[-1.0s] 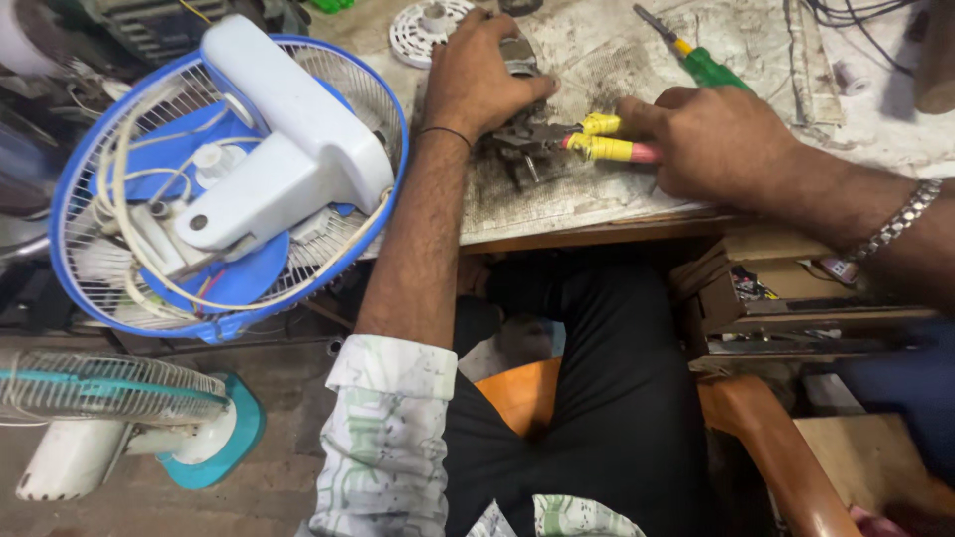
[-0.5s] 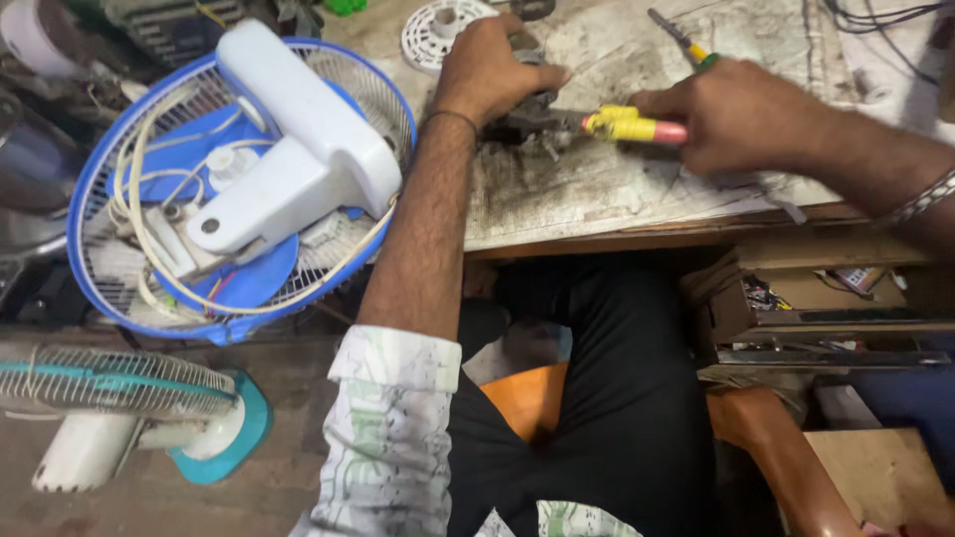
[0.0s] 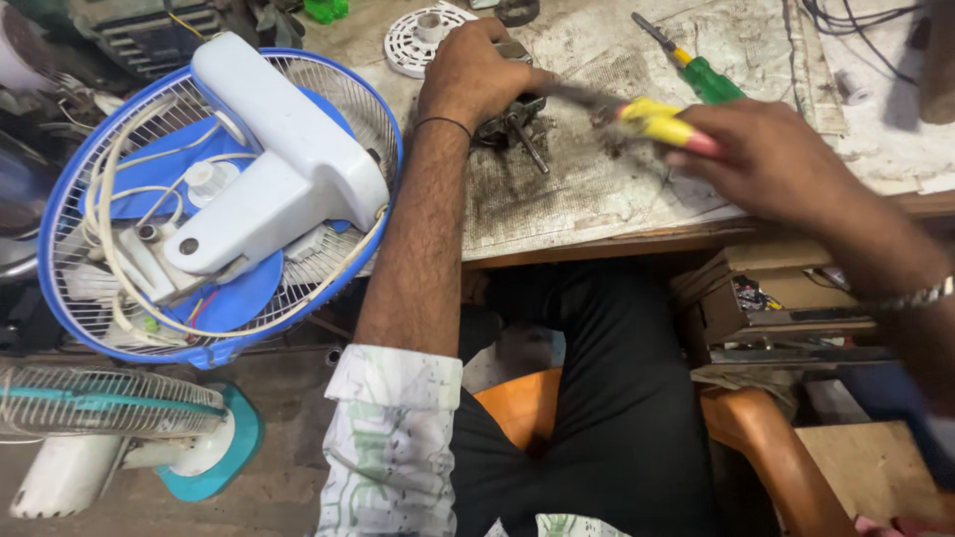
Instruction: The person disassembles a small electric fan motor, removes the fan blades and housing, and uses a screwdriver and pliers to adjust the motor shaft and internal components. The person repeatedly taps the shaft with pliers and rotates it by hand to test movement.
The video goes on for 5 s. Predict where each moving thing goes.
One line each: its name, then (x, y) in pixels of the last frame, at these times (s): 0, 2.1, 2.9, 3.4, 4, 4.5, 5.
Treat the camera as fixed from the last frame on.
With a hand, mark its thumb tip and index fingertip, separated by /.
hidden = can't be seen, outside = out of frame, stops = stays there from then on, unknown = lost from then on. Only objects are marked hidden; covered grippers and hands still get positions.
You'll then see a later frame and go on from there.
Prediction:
red and yellow pliers: (645, 119) (674, 92) (674, 92) (674, 92) (674, 92) (674, 92) (656, 117)
left hand: (547, 89)/(514, 53) (559, 183)/(546, 215) (547, 187)/(536, 214) (543, 186)/(530, 216) (543, 189)/(529, 215) (541, 193)/(534, 223) (539, 184)/(528, 202)
right hand: (675, 167)/(680, 149) outside outside unknown

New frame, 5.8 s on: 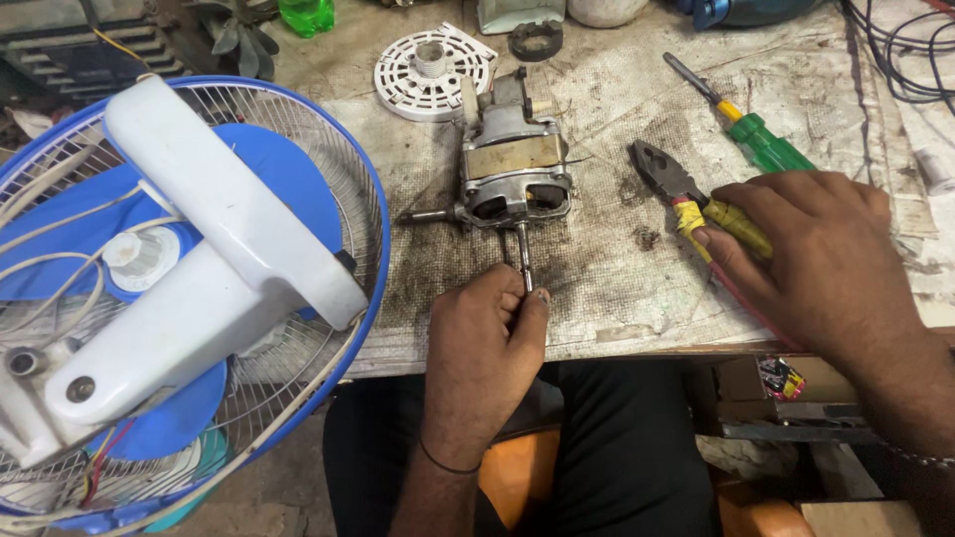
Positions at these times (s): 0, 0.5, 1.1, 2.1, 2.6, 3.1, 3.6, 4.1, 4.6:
red and yellow pliers: (709, 225) (725, 248) stops
left hand: (539, 294)/(528, 317) (541, 286)/(529, 309) (540, 278)/(528, 289) (584, 293)/(548, 290) (551, 282)/(523, 261) (527, 280)/(486, 258) (538, 275)/(487, 242) (540, 279)/(493, 245) (615, 283)/(552, 270)
right hand: (707, 247)/(733, 209) (660, 269)/(663, 234) (560, 239)/(578, 244) (657, 184)/(657, 163) (584, 272)/(586, 255) (616, 233)/(615, 219) (813, 141)/(822, 131) (822, 157)/(819, 131) (842, 147)/(805, 131)

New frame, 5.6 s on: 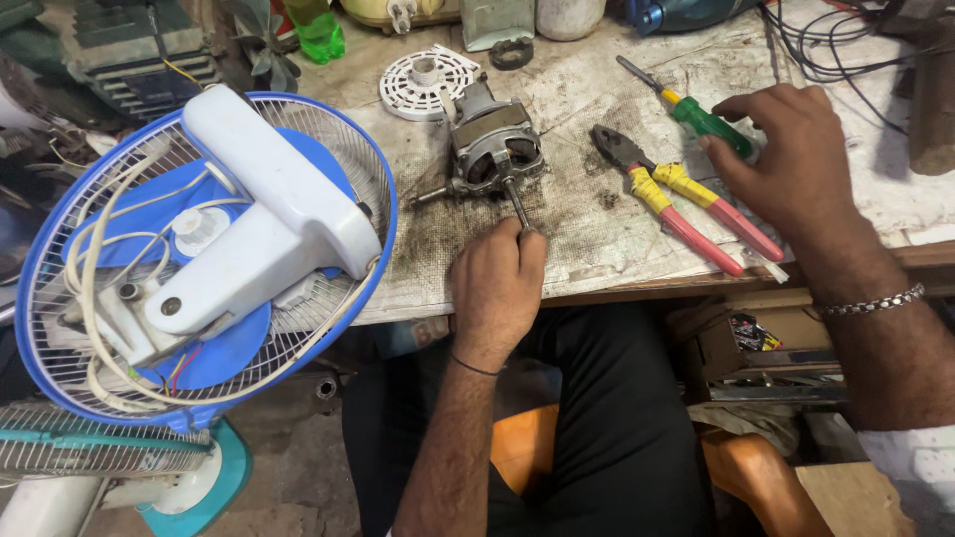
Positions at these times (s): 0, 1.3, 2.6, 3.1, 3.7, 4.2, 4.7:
red and yellow pliers: (664, 186) (595, 205) (601, 182) (601, 209) (595, 234) (624, 209) (632, 178)
left hand: (537, 230)/(527, 248) (536, 225)/(523, 242) (533, 211)/(529, 228) (541, 225)/(530, 240) (551, 139)/(500, 110) (530, 116)/(500, 106) (532, 109)/(479, 96)
right hand: (703, 149)/(722, 124) (635, 258)/(625, 220) (682, 191)/(616, 146) (646, 236)/(642, 212) (646, 274)/(631, 241) (689, 244)/(686, 218) (712, 209)/(699, 189)

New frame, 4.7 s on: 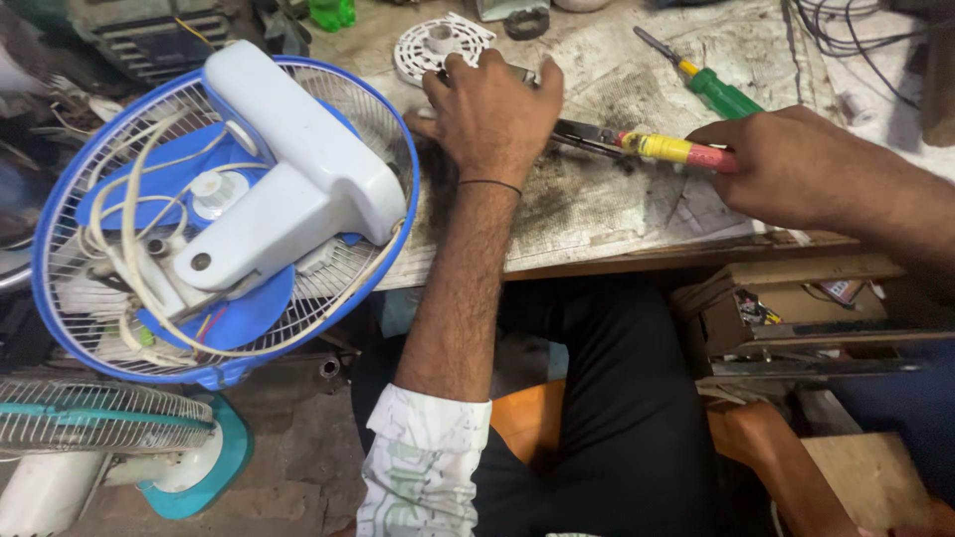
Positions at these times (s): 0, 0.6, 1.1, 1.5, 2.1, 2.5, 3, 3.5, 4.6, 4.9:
metal fan motor with shaft: (518, 112) (505, 137) (492, 139) (494, 133) (488, 146) (489, 157) (487, 159) (484, 150) (487, 142) (489, 135)
red and yellow pliers: (654, 146) (626, 111) (606, 106) (603, 115) (604, 126) (611, 131) (611, 131) (588, 116) (592, 124) (584, 111)
left hand: (551, 77)/(495, 63) (552, 114)/(503, 69) (537, 104)/(497, 59) (562, 103)/(517, 85) (534, 110)/(517, 102) (541, 118)/(531, 106) (539, 117)/(529, 107) (536, 110)/(512, 103) (547, 109)/(522, 92) (553, 119)/(497, 79)
right hand: (729, 181)/(715, 162) (657, 141)/(655, 132) (631, 144)/(665, 99) (620, 157)/(657, 87) (625, 170)/(624, 148) (624, 179)/(625, 152) (627, 185)/(618, 142) (632, 163)/(641, 101) (617, 174)/(638, 151) (621, 166)/(636, 134)

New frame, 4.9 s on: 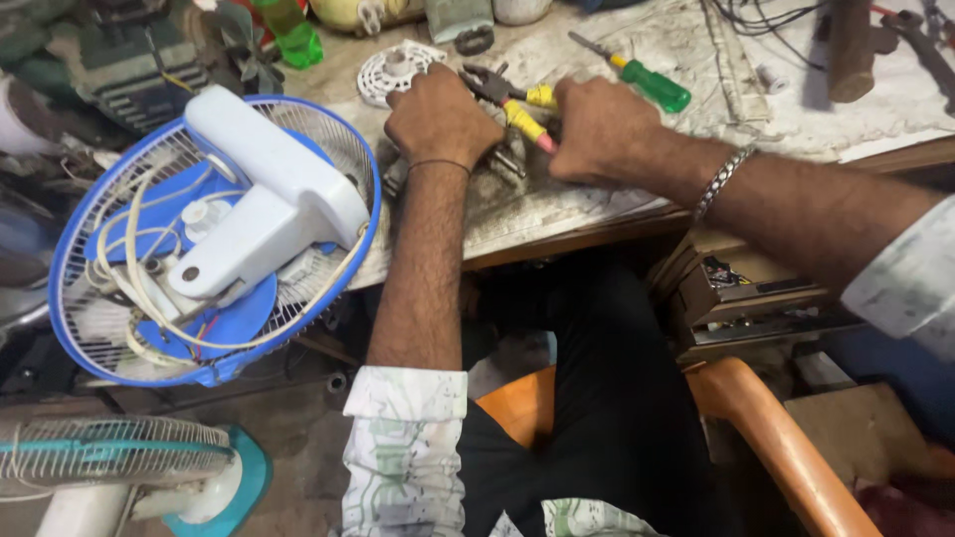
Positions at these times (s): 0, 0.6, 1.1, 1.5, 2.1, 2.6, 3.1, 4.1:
metal fan motor with shaft: (445, 140) (434, 147) (452, 145) (468, 124) (481, 123) (483, 121) (479, 124) (484, 114)
red and yellow pliers: (530, 109) (596, 87) (647, 70) (723, 72) (674, 82) (608, 95) stops
green-handled screwdriver: (631, 70) (631, 70) (631, 70) (631, 70) (631, 70) (631, 70) (649, 63) (607, 112)
left hand: (500, 119)/(445, 89) (486, 96)/(457, 83) (505, 152)/(486, 96) (516, 153)/(523, 95) (536, 162)/(530, 82) (515, 133)/(514, 70) (508, 70)/(460, 80) (539, 130)/(474, 75)

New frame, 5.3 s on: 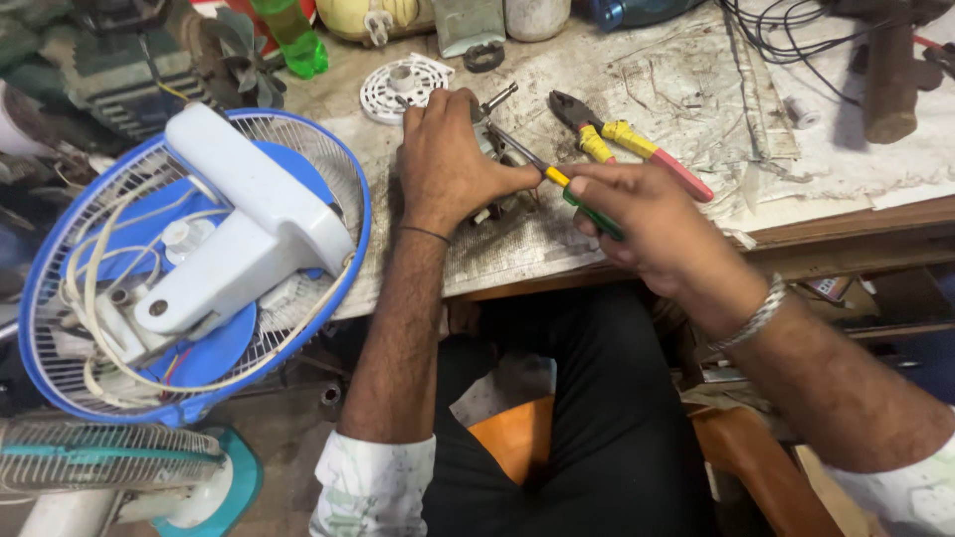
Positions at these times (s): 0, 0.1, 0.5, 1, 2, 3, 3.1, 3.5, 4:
metal fan motor with shaft: (480, 154) (477, 155) (476, 160) (446, 135) (446, 135) (446, 135) (446, 135) (480, 158) (474, 155)
green-handled screwdriver: (571, 189) (564, 187) (558, 173) (568, 161) (600, 162) (588, 194) (596, 173) (592, 172) (576, 185)
left hand: (528, 179)/(467, 110) (526, 176)/(465, 106) (541, 175)/(475, 105) (538, 112)/(553, 103) (556, 182)/(573, 162) (541, 198)/(556, 179) (543, 185)/(528, 120) (548, 172)/(484, 103) (536, 174)/(478, 96)
right hand: (578, 187)/(559, 178) (563, 191)/(557, 169) (574, 205)/(564, 159) (560, 186)/(585, 154) (602, 184)/(597, 138) (589, 205)/(585, 174) (596, 192)/(599, 159) (590, 185)/(597, 151) (577, 201)/(576, 170)

